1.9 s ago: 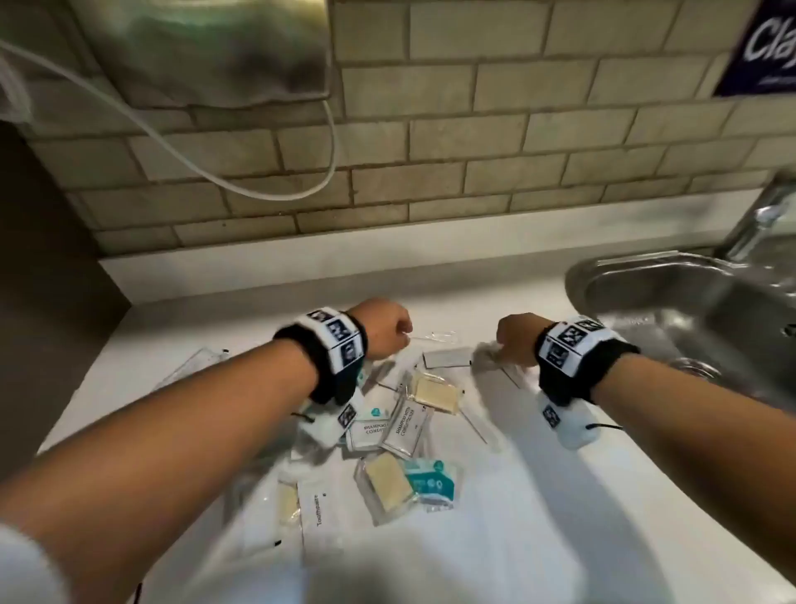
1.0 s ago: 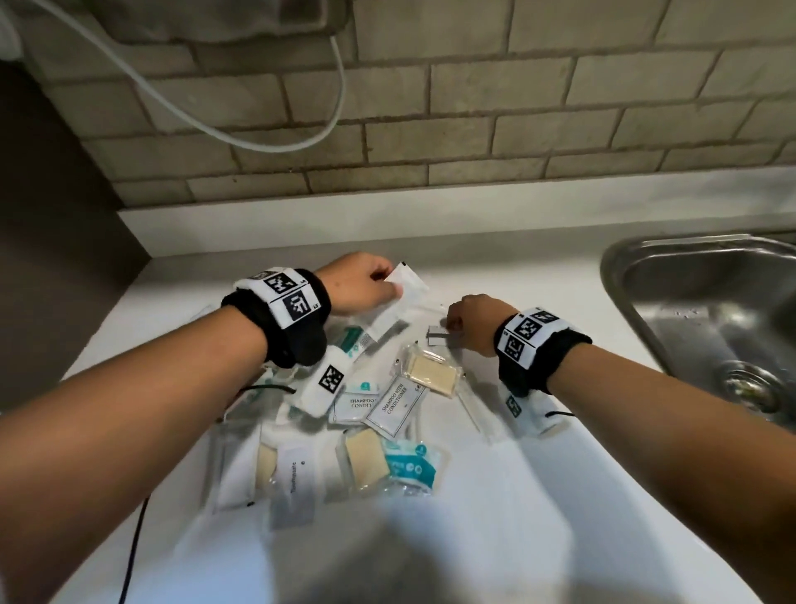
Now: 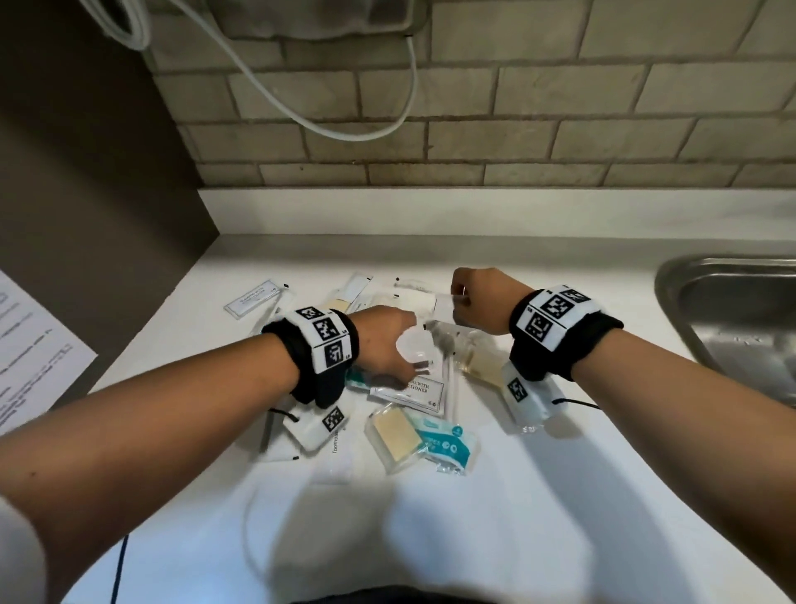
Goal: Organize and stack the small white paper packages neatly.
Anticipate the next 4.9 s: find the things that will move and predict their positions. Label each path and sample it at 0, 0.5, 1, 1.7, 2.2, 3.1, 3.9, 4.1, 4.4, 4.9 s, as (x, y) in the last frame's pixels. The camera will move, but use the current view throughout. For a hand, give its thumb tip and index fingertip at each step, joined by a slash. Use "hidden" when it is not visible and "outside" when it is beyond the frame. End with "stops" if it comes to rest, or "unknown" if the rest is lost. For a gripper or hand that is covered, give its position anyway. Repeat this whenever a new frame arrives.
stack of small white paper packets: (417, 349) (413, 376) (294, 249) (242, 304) (209, 308) (151, 314) (162, 292) (158, 281) (162, 287) (272, 272)
left hand: (413, 379)/(418, 347) (416, 399)/(418, 371) (303, 276)/(298, 257) (267, 327)/(257, 306) (209, 333)/(207, 326) (170, 310)/(171, 294) (175, 288)/(174, 278) (167, 275)/(168, 264) (173, 280)/(174, 270) (294, 265)/(291, 256)
right hand: (459, 307)/(456, 299) (430, 308)/(430, 305) (371, 298)/(364, 295) (321, 313)/(315, 298) (273, 420)/(268, 425) (229, 296)/(231, 285) (252, 287)/(254, 281) (254, 301)/(246, 281) (249, 296)/(251, 283) (351, 271)/(359, 259)

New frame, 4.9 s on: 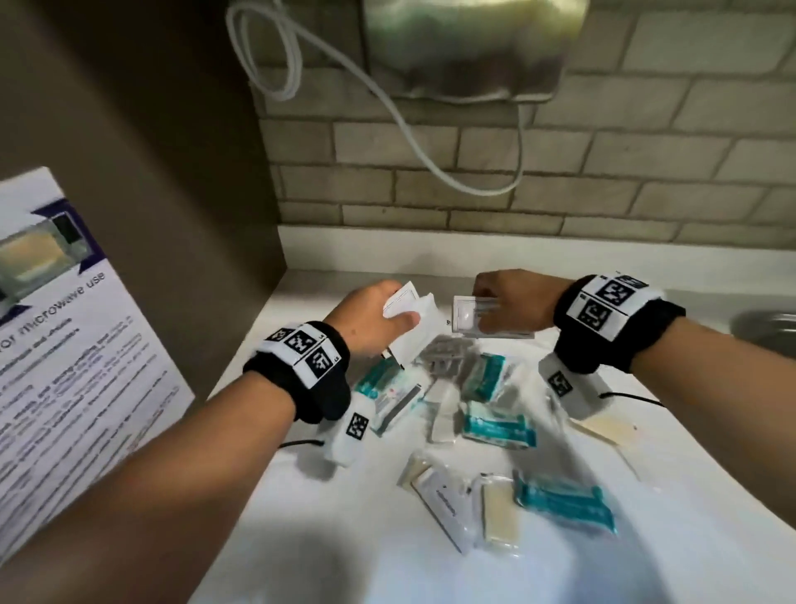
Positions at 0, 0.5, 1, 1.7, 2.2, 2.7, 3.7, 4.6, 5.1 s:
stack of small white paper packets: (415, 323) (561, 335) (574, 313) (566, 317) (571, 321) (582, 318) (560, 307) (554, 298) (557, 304)
left hand: (418, 313)/(411, 303) (569, 329)/(560, 326) (553, 305)/(559, 299) (587, 275)/(587, 300) (592, 271)/(571, 290) (567, 316)/(551, 311) (560, 347)/(558, 317) (490, 294)/(503, 294) (519, 296)/(513, 282)
right hand: (476, 321)/(480, 309) (595, 347)/(608, 344) (611, 318)/(619, 317) (577, 314)/(583, 317) (579, 316)/(582, 312) (599, 309)/(599, 310) (578, 295)/(574, 288) (582, 273)/(588, 269) (584, 279)/(585, 276)

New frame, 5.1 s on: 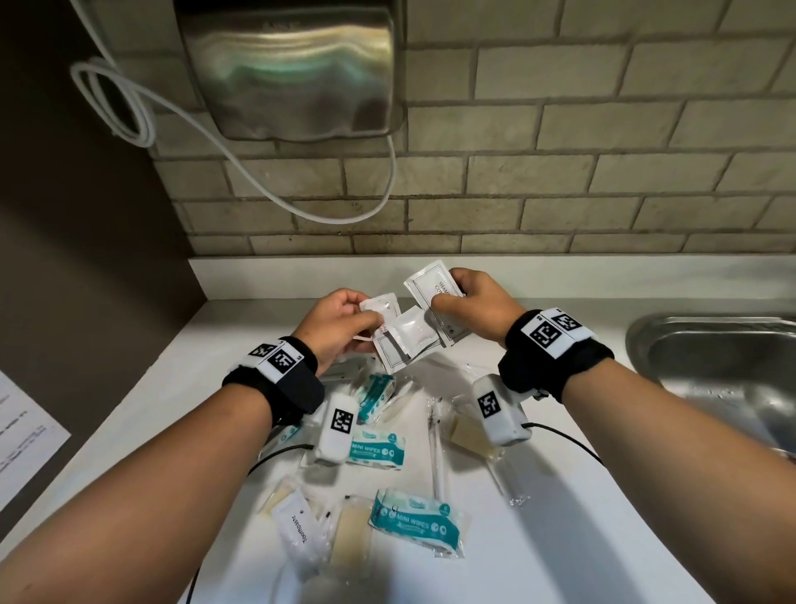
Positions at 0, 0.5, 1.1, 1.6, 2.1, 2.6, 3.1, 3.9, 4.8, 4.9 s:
stack of small white paper packets: (413, 324) (415, 322) (413, 344) (382, 319) (405, 319) (452, 344) (548, 388) (553, 411) stops
left hand: (380, 318)/(374, 305) (389, 306)/(406, 309) (387, 337)/(399, 325) (353, 293)/(373, 298) (373, 319)/(378, 303) (452, 327)/(456, 316) (555, 400)/(542, 385) (550, 418)/(539, 401) (546, 413)/(536, 391) (543, 410)/(532, 378)
right hand: (434, 299)/(430, 296) (441, 300)/(435, 295) (434, 270)/(433, 260) (421, 318)/(409, 311) (417, 325)/(419, 303) (448, 342)/(452, 304) (572, 422)/(570, 384) (566, 425)/(567, 402) (585, 425)/(576, 408) (583, 425)/(577, 405)

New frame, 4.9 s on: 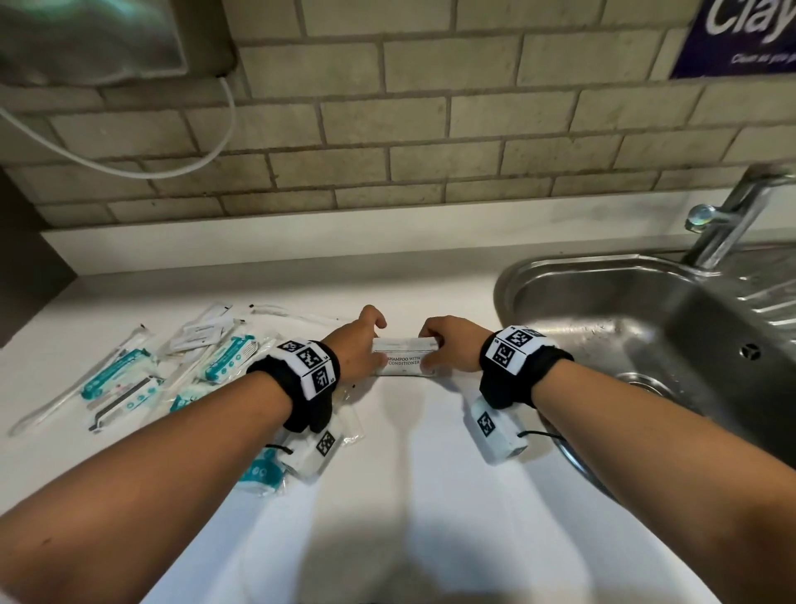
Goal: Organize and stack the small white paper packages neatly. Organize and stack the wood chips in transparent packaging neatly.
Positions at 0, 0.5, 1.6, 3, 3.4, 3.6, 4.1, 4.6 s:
stack of small white paper packets: (404, 356) (399, 321) (399, 322) hidden (398, 325) stops
wood chip in clear wrapper: (327, 387) (327, 387) (327, 387) (327, 387) (272, 366) (240, 354) (143, 318) (126, 331)
left hand: (387, 355)/(382, 326) (382, 313)/(366, 302) (376, 323)/(366, 329) unknown
right hand: (425, 365)/(422, 347) (419, 323)/(427, 310) (416, 320)/(422, 322) unknown

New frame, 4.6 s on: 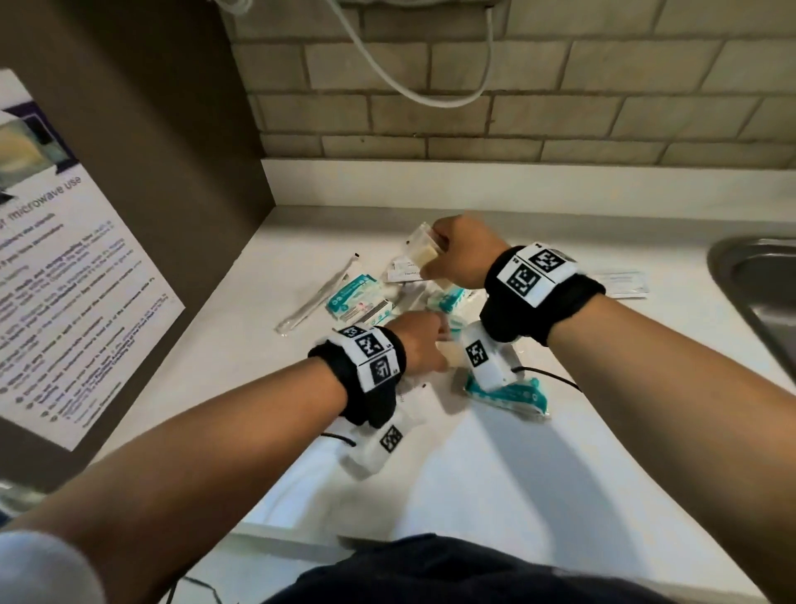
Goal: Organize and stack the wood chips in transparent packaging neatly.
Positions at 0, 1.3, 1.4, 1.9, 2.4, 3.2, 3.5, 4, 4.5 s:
wood chip in clear wrapper: (424, 249) (405, 260) (403, 263) (392, 262) (406, 264) (356, 248) (343, 231) (350, 231) (352, 232)
wood chip in clear wrapper: (443, 400) (443, 400) (443, 400) (381, 376) (366, 335) (348, 260) (333, 242) (338, 240) (341, 241)
white toothpaste sachet: hidden (380, 338) (378, 337) hidden hidden (364, 324) stops
left hand: (451, 365)/(445, 339) (388, 321)/(381, 306) (391, 321)/(391, 303) (377, 395)/(391, 361) (382, 343)/(376, 314) (367, 210)/(377, 235) (338, 211)/(335, 195) (343, 208)/(349, 205) (350, 209)/(354, 207)
right hand: (425, 272)/(440, 258) (399, 281)/(409, 264) (397, 283)/(407, 265) (387, 277)/(396, 250) (408, 282)/(414, 255) (357, 259)/(367, 231) (385, 262)/(394, 220) (409, 277)/(397, 260) (372, 286)/(397, 281)

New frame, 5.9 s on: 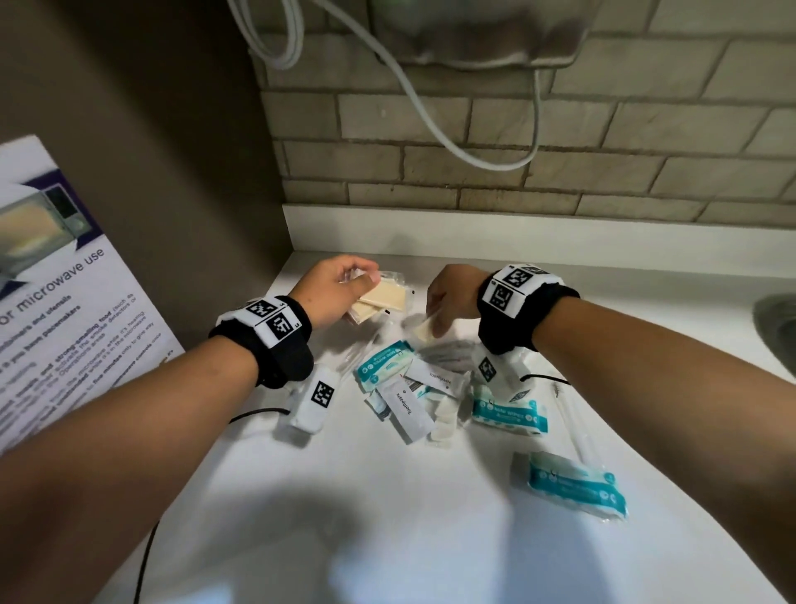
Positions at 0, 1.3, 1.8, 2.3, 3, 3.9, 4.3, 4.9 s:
wood chip in clear wrapper: (382, 295) (448, 487) (451, 478) (455, 480) (456, 478) (709, 391) (711, 405) (698, 397)
wood chip in clear wrapper: (367, 308) (448, 493) (451, 485) (455, 487) (456, 485) (708, 398) (710, 412) (698, 403)
left hand: (377, 272)/(379, 265) (450, 532)/(457, 458) (450, 503)/(448, 463) (456, 513)/(457, 464) (452, 498)/(448, 454) (707, 398)/(672, 351) (700, 402)/(668, 367) (684, 390)/(652, 362)
right hand: (436, 335)/(430, 320) (450, 514)/(465, 464) (466, 510)/(464, 464) (456, 527)/(461, 466) (459, 519)/(466, 474) (735, 411)/(721, 389) (733, 413)/(747, 411) (724, 404)/(732, 410)

